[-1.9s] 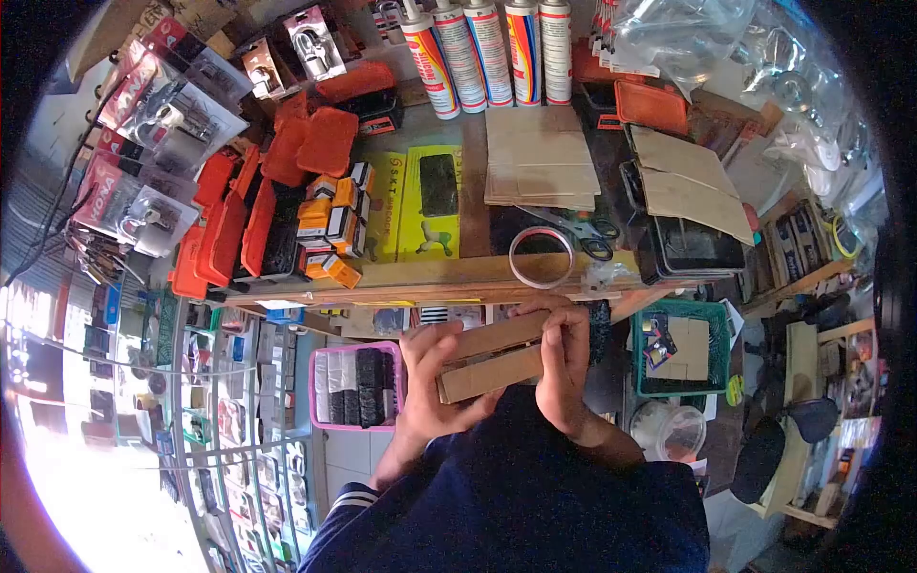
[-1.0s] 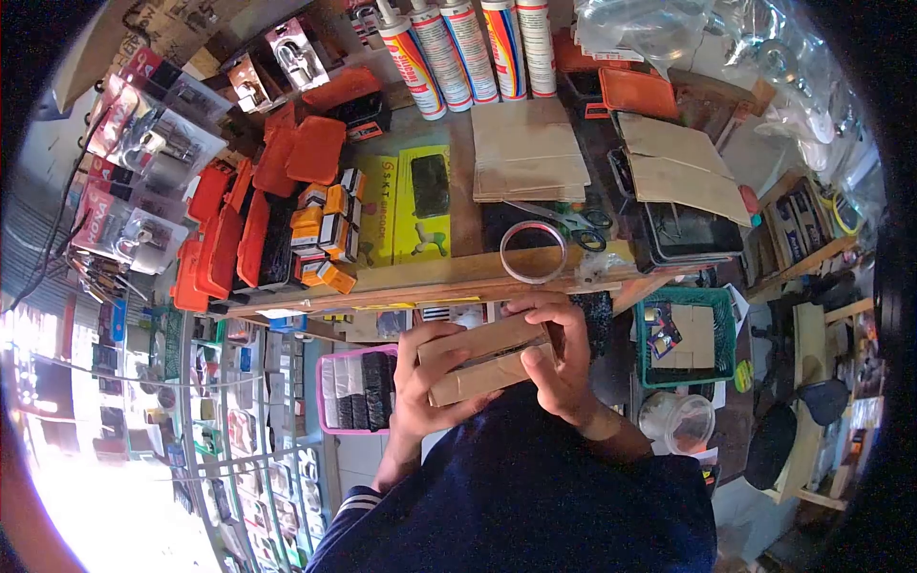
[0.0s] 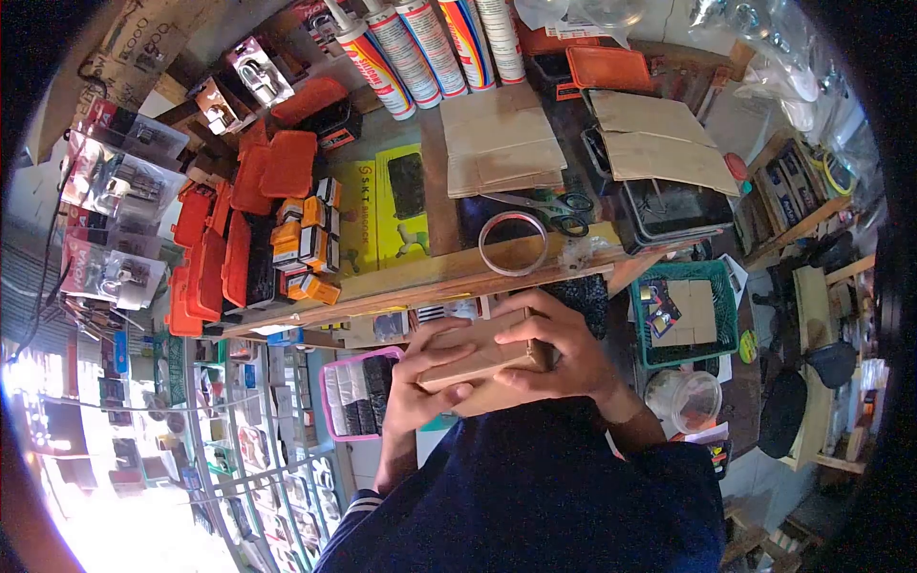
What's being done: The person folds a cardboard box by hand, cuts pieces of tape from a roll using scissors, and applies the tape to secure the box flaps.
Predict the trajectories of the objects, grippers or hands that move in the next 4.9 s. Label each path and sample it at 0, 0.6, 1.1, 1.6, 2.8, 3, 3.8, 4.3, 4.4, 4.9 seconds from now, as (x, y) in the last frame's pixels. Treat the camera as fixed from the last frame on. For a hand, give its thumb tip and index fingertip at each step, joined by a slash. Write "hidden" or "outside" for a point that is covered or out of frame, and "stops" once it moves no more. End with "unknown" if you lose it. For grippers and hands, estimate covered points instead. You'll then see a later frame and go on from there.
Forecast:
small brown cardboard box: (484, 361) (472, 324) (470, 317) (479, 340) (414, 245) (401, 224) (390, 215) stops
roll of clear tape: (513, 244) (513, 244) (513, 244) (513, 244) (513, 244) (513, 244) (504, 239) (534, 304) (537, 310) (518, 344)
left hand: (470, 395)/(462, 346) (429, 348)/(432, 318) (429, 357)/(418, 312) (453, 393)/(447, 366) (392, 270)/(393, 221) (389, 248)/(381, 200) (499, 287)/(494, 271) (514, 348)/(517, 331) (517, 353)/(520, 332) (509, 351)/(506, 332)
right hand: (502, 385)/(500, 336) (499, 365)/(501, 334) (496, 329)/(507, 292) (558, 300)/(487, 278) (456, 218)/(391, 213) (455, 289)/(404, 303) (566, 334)/(546, 313) (557, 344)/(540, 346) (556, 349)/(539, 351) (509, 382)/(528, 376)

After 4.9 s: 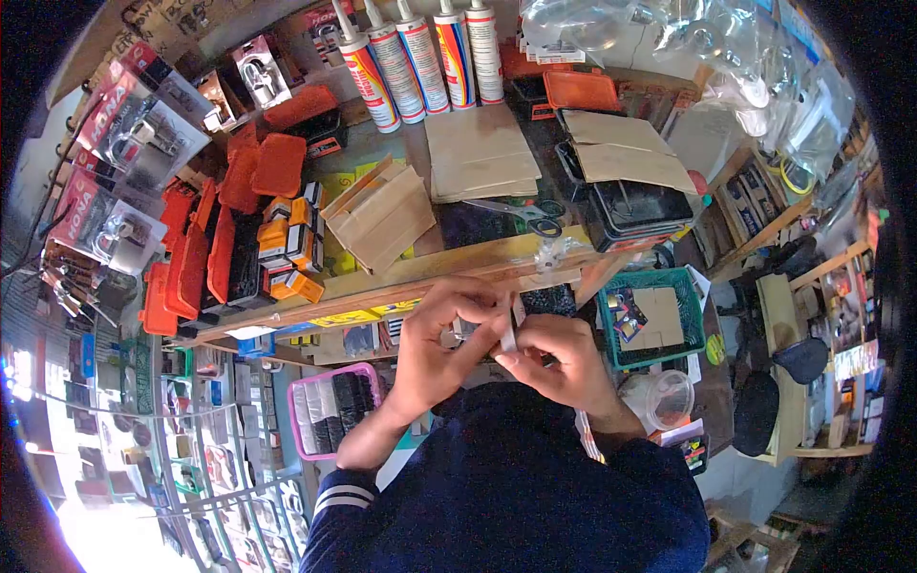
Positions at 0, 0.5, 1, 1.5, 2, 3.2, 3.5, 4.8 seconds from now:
roll of clear tape: (507, 324) (483, 398) (480, 435) (478, 437) (478, 430) (481, 431) (482, 430) (480, 407)
dark-handled scissors: (521, 213) (521, 213) (521, 213) (514, 213) (520, 242) (508, 412) (507, 412) (551, 309)
left hand: (500, 329)/(497, 311) (467, 371)/(468, 364) (477, 410)/(473, 402) (476, 412)/(473, 401) (482, 405)/(475, 395) (489, 402)/(483, 394) (490, 401)/(484, 393) (489, 437)/(466, 369)
right hand: (502, 358)/(519, 353) (477, 391)/(480, 407) (536, 288)/(532, 267) (546, 213)/(535, 200) (554, 268)/(548, 232) (536, 454)/(520, 411) (533, 456)/(523, 409) (570, 347)/(573, 318)

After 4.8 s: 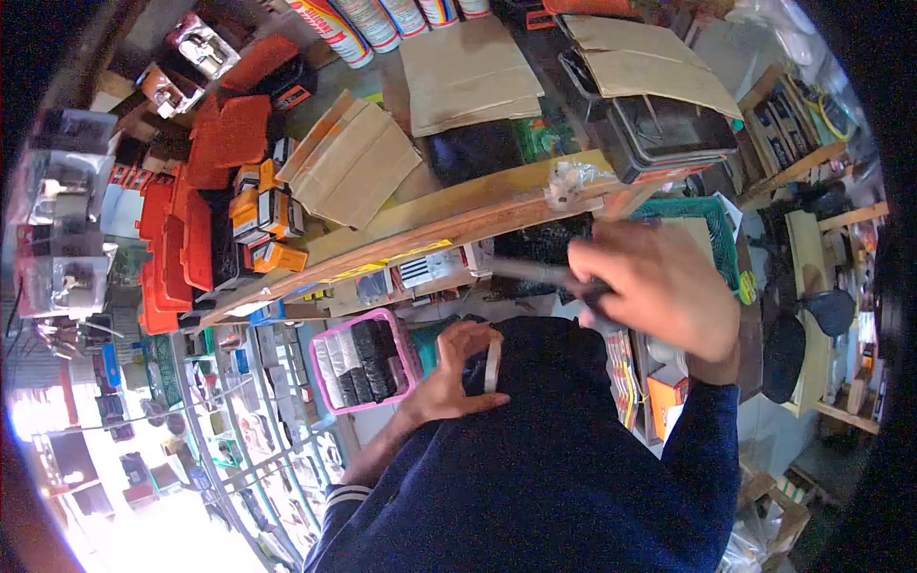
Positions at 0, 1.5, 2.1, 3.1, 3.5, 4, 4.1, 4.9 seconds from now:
small brown cardboard box: (350, 160) (350, 160) (350, 160) (358, 151) (354, 184) (324, 322) (316, 337) (302, 365)
roll of clear tape: (493, 365) (425, 248) (512, 128) hidden hidden (513, 129) stops
dark-handled scissors: (562, 278) (434, 158) stops
left hand: (504, 399)/(474, 325) (454, 289)/(343, 263) (310, 311)/(309, 241) (368, 166)/(343, 123) (352, 210)/(347, 161) (337, 371)/(336, 315) (332, 385)/(327, 328) (319, 406)/(308, 352)
right hand: (591, 311)/(594, 276) (426, 290)/(436, 278) (487, 160)/(490, 119) (436, 122)/(449, 85) (406, 127)/(410, 88) (337, 294)/(292, 250) (327, 308)/(278, 270) (315, 350)/(244, 317)

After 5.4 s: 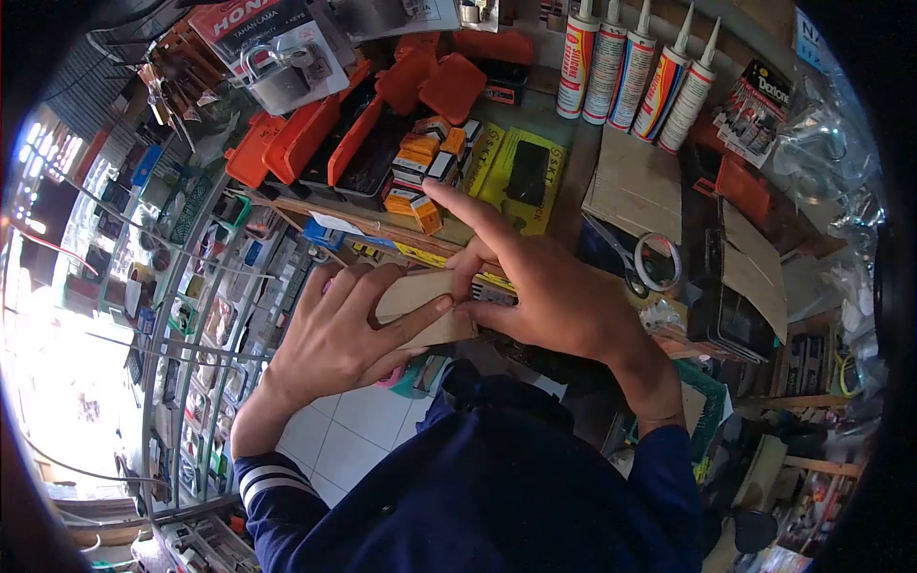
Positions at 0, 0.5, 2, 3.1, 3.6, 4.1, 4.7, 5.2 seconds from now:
small brown cardboard box: (424, 308) (430, 300) (503, 386) (520, 361) (507, 400) (524, 396) (561, 413) (573, 425)
left hand: (418, 352)/(445, 304) (421, 337)/(455, 307) (509, 360)/(519, 331) (529, 326)/(538, 305) (521, 355)/(536, 360) (527, 394)/(552, 382) (547, 437)/(586, 416) (572, 433)/(607, 422)
right hand: (468, 318)/(433, 194) (460, 298)/(445, 221) (514, 359)/(526, 322) (539, 325)/(546, 306) (540, 393)/(551, 362) (550, 419)/(538, 376) (540, 474)/(541, 392) (531, 471)/(559, 398)

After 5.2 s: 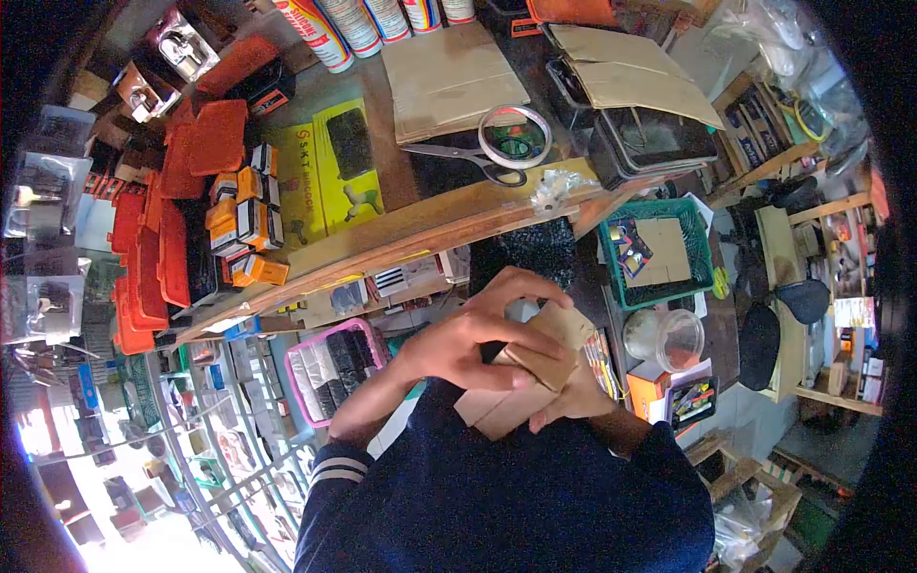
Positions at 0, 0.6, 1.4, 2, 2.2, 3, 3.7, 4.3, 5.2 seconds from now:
small brown cardboard box: (530, 370) (577, 290) (574, 278) (581, 260) (571, 261) (487, 339) (477, 369) (496, 386) (501, 385)
left hand: (526, 390)/(558, 354) (552, 366)/(546, 285) (556, 346)/(544, 263) (565, 341)/(545, 249) (534, 353)/(502, 280) (431, 336)/(490, 261) (463, 346)/(476, 320) (474, 359)/(479, 334) (480, 354)/(485, 335)
right hand: (520, 439)/(503, 346) (525, 327)/(548, 285) (540, 306)/(534, 265) (559, 306)/(526, 250) (558, 305)/(522, 247) (525, 367)/(469, 296) (511, 354)/(523, 301) (504, 360)/(494, 337) (505, 350)/(503, 334)

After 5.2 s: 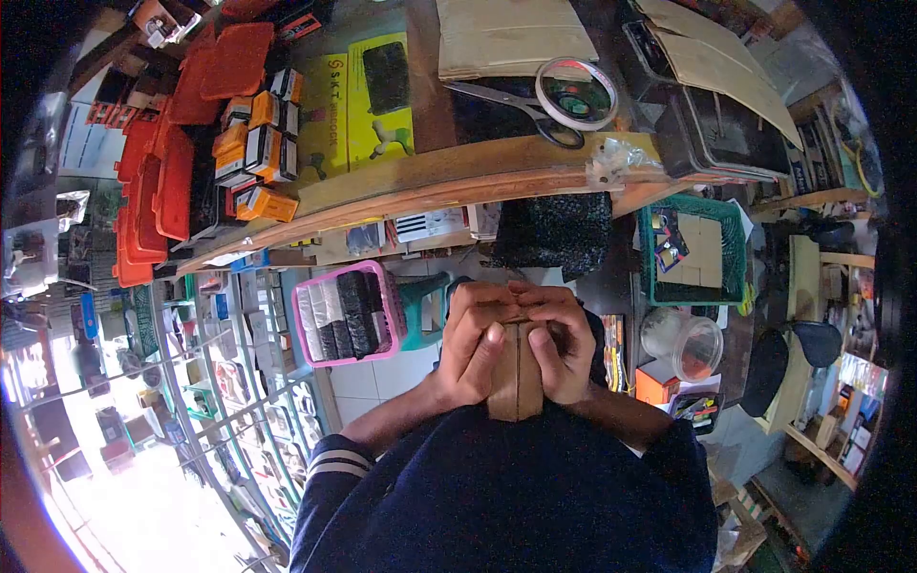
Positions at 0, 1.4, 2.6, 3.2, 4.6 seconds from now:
left hand: (499, 331)/(509, 311) (502, 335)/(506, 299) (498, 336)/(505, 306) (526, 365)/(510, 307) (546, 380)/(521, 303)
right hand: (527, 331)/(528, 312) (531, 325)/(526, 305) (523, 332)/(532, 311) (528, 332)/(533, 313) (542, 343)/(544, 328)

